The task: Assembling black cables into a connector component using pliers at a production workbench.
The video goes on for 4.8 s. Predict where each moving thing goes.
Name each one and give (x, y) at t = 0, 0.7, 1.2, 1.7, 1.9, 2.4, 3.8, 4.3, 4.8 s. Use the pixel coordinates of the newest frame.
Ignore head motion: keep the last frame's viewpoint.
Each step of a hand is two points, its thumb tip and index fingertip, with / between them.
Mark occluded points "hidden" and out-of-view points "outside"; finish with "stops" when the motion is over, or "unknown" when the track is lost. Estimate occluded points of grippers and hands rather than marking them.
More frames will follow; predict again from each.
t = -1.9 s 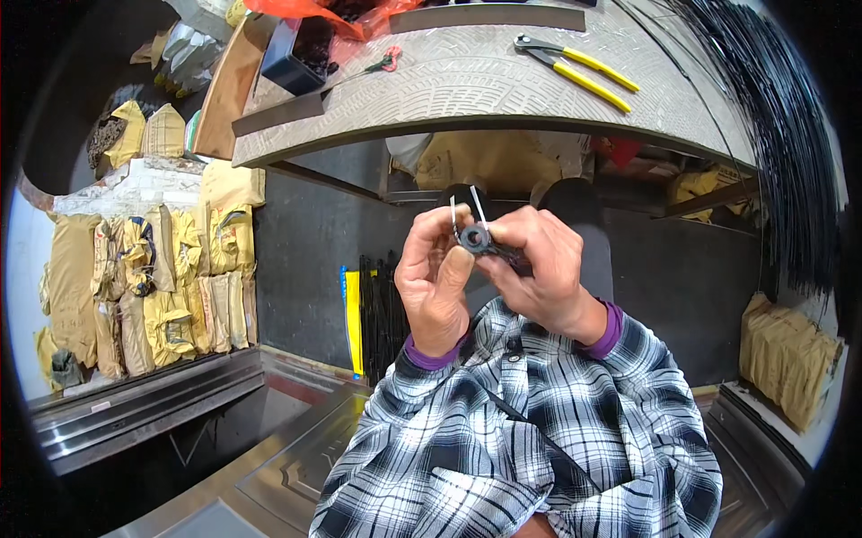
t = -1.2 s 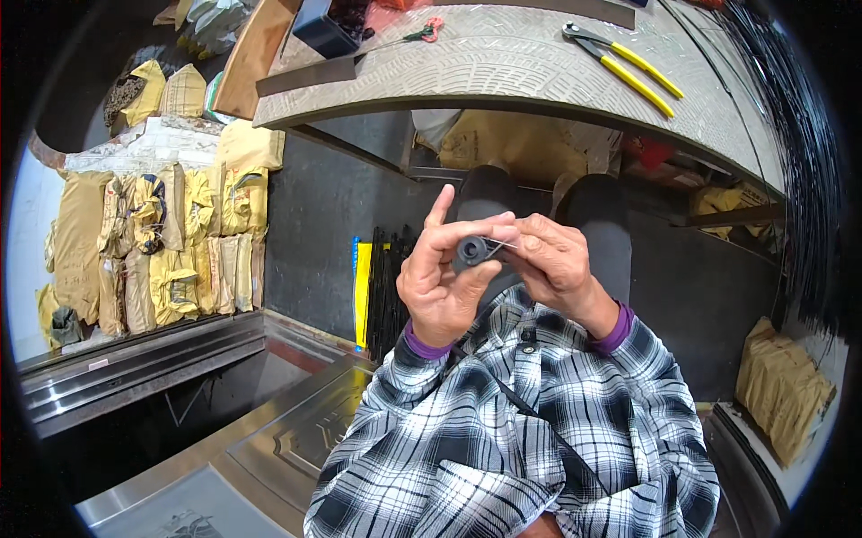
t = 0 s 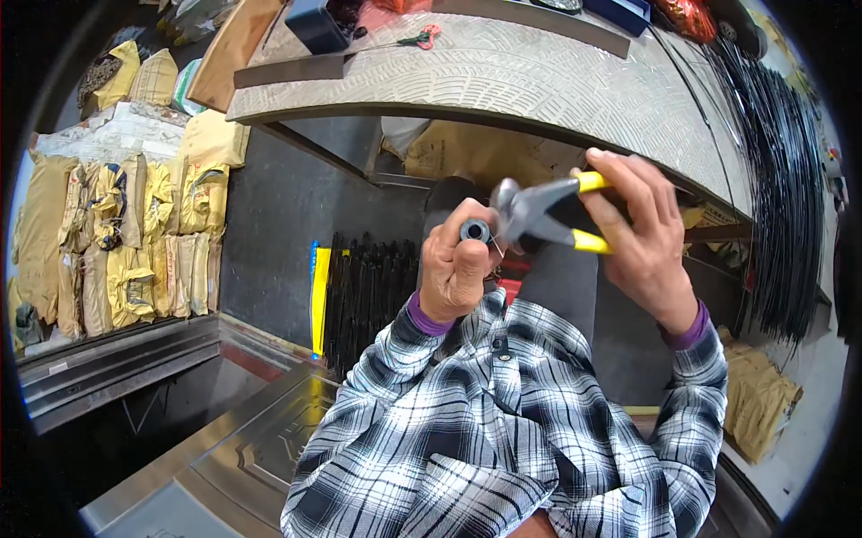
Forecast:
yellow-handled pliers: (555, 213) (565, 245) (586, 279) (597, 324) (598, 297) (590, 291) outside outside (640, 192)
black rib assembly with round connector: (474, 233) (486, 243) (512, 282) (527, 306) (530, 289) (524, 286) (492, 207) (461, 185) (535, 221)
bent silver tie wire: (497, 247) (504, 247) (530, 291) (544, 311) (545, 292) (539, 288) hidden hidden (557, 229)
left hand: (475, 253)/(495, 240) (501, 271)/(509, 212) (541, 341)/(545, 260) (533, 360)/(574, 286) (546, 343)/(570, 274) (551, 346)/(563, 268) (485, 205)/(519, 198) (447, 182)/(495, 182) (525, 227)/(557, 215)
right hand: (604, 211)/(583, 189) (614, 267)/(614, 239) (615, 298)/(611, 270) (628, 360)/(610, 343) (621, 328)/(621, 274) (609, 327)/(600, 282) outside (557, 22)/(565, 27) (545, 236)/(562, 219)

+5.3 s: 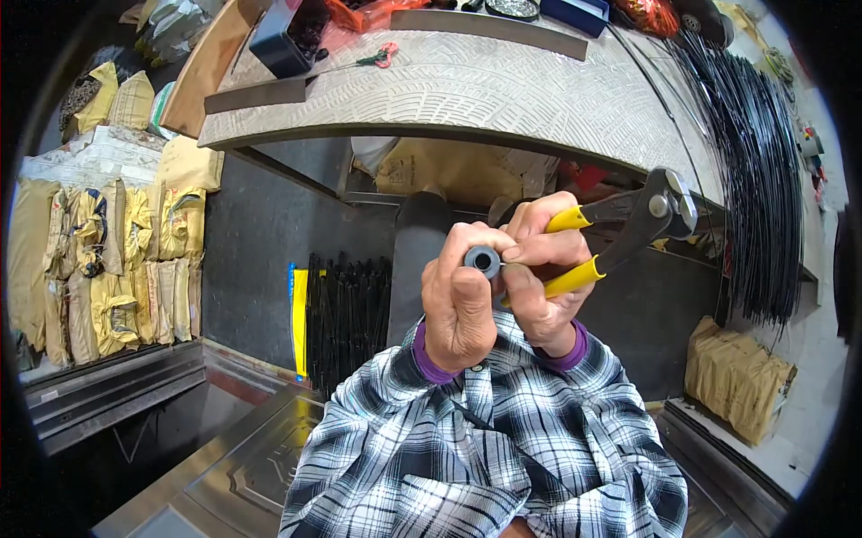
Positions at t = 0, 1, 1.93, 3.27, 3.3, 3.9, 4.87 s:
yellow-handled pliers: (606, 235) (515, 246) (536, 276) (617, 103) stops
black rib assembly with round connector: (482, 262) (428, 246) (442, 262) hidden hidden hidden hidden
bent silver tie wire: (504, 264) (452, 247) (465, 266) hidden hidden hidden hidden
left hand: (468, 280)/(507, 248) (409, 258)/(457, 236) (428, 273)/(479, 243) (299, 241)/(293, 222) (310, 253)/(305, 236) (407, 242)/(389, 217) (498, 249)/(502, 235)
right hand: (499, 264)/(510, 256) (552, 245)/(529, 218) (573, 318)/(540, 293) (673, 131)/(682, 103) (664, 131)/(676, 104) (745, 160)/(762, 151) unknown

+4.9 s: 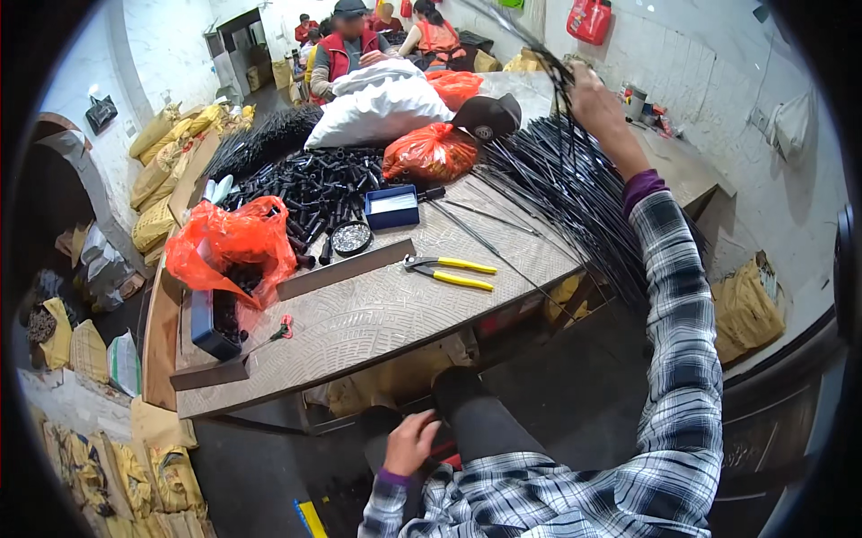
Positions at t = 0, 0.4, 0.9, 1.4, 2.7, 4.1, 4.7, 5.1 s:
bundle of black ribs: (555, 78) (395, 182) (304, 215) (353, 264) (518, 182) (391, 363) (363, 342) (359, 352)
single black rib: (488, 246) (488, 246) (488, 246) (524, 252) hidden hidden hidden hidden
left hand: (432, 426)/(430, 415) (439, 226)/(475, 221) (317, 184)/(346, 185) (350, 215)/(368, 213) (288, 260)/(351, 250) (327, 337)/(296, 306) (359, 360)/(361, 352) (302, 262)/(316, 230)
right hand: (572, 88)/(575, 73) (439, 178)/(437, 145) (517, 259)/(525, 252) (537, 304)/(538, 304) (510, 153)/(482, 162) (404, 385)/(384, 384) (406, 389)/(385, 393) (393, 401)/(384, 400)

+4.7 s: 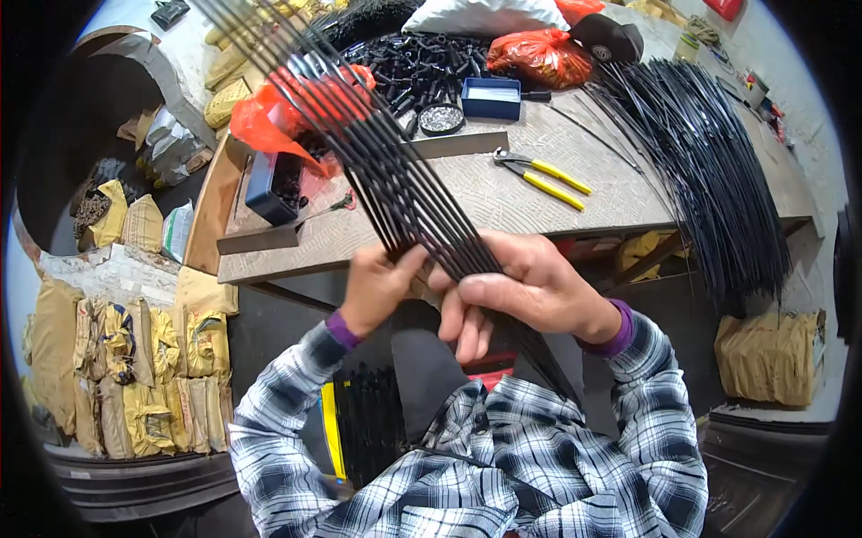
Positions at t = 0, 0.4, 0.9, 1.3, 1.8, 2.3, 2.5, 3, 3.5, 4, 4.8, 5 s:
bundle of black ribs: (431, 222) (422, 238) (436, 229) (443, 225) stops
left hand: (421, 244)/(426, 235) (381, 134)/(402, 103) (457, 267)/(456, 203) (459, 258)/(458, 202) (445, 237)/(461, 203) (441, 249)/(459, 201) (436, 242)/(456, 200) (430, 233)/(449, 197) (427, 231)/(448, 198) (449, 243)/(450, 195) (464, 265)/(456, 197) (462, 258)/(457, 197)
right hand: (469, 286)/(442, 286) (444, 299)/(435, 295) (450, 297)/(446, 285) (481, 236)/(469, 230) (446, 85)/(451, 101) (494, 98)/(496, 94) (493, 85)/(495, 83) (472, 128)/(463, 125) (471, 130)/(458, 127) (463, 127)/(455, 126) (464, 127)/(454, 123) (471, 127)/(461, 116)

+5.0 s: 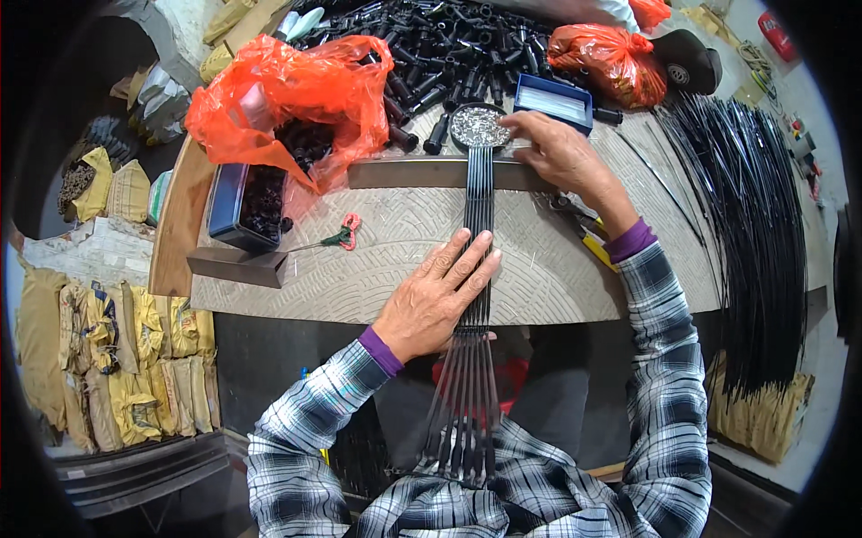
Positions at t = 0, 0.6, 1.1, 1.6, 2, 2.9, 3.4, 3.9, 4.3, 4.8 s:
bundle of black ribs: (475, 289) (473, 291) (471, 297) (474, 291) (476, 306) (474, 308) stops
thin straight silver wire: hidden (505, 144) (465, 144) (470, 148) (485, 165) (477, 163) (472, 162) stops
left hand: (491, 331)/(497, 254) (496, 339)/(495, 252) (494, 340)/(496, 251) (493, 359)/(496, 270) (491, 363)/(500, 282) unknown
right hand: (524, 147)/(514, 130) (536, 146)/(530, 141) (512, 142)/(508, 135) (557, 97)/(556, 94) (533, 121)/(532, 114) (529, 155)/(523, 151) (533, 156)/(522, 152) (516, 151)/(507, 151) (505, 150)/(501, 144) (514, 149)/(510, 145)

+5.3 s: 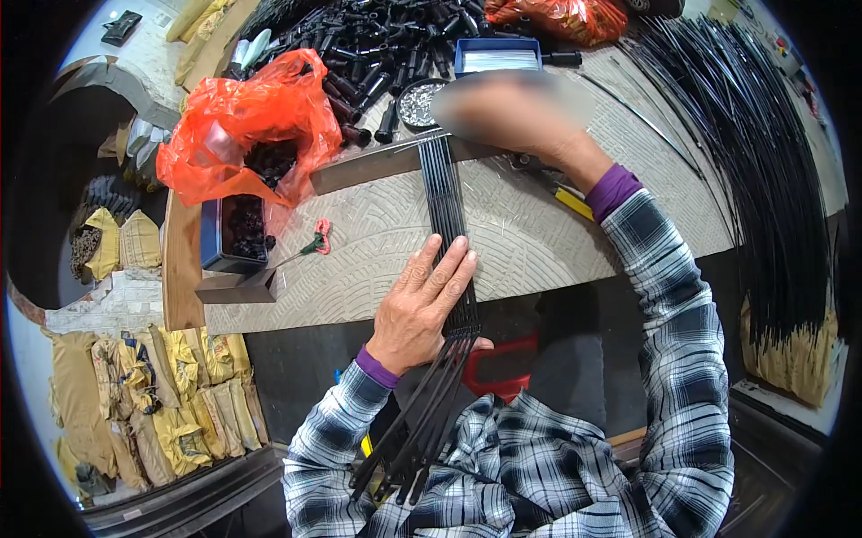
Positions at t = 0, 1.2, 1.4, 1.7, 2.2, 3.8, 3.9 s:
bundle of black ribs: (458, 289) (460, 251) (436, 266) (425, 380) (440, 375) (452, 366) (450, 367)
thin straight silver wire: (420, 139) (403, 127) (373, 154) (331, 283) (356, 275) (368, 247) (365, 249)
left hand: (491, 342)/(475, 257) (483, 291)/(472, 234) (493, 336)/(463, 230) (469, 388)/(466, 284) (457, 353)/(473, 298) (479, 344)/(488, 319) (481, 346)/(489, 321)
right hand: (473, 113)/(457, 119) (508, 39)/(507, 38) (577, 121)/(544, 89) (535, 362)/(509, 400) (527, 339)/(490, 352) (554, 355)/(488, 410) (559, 353)/(491, 409)

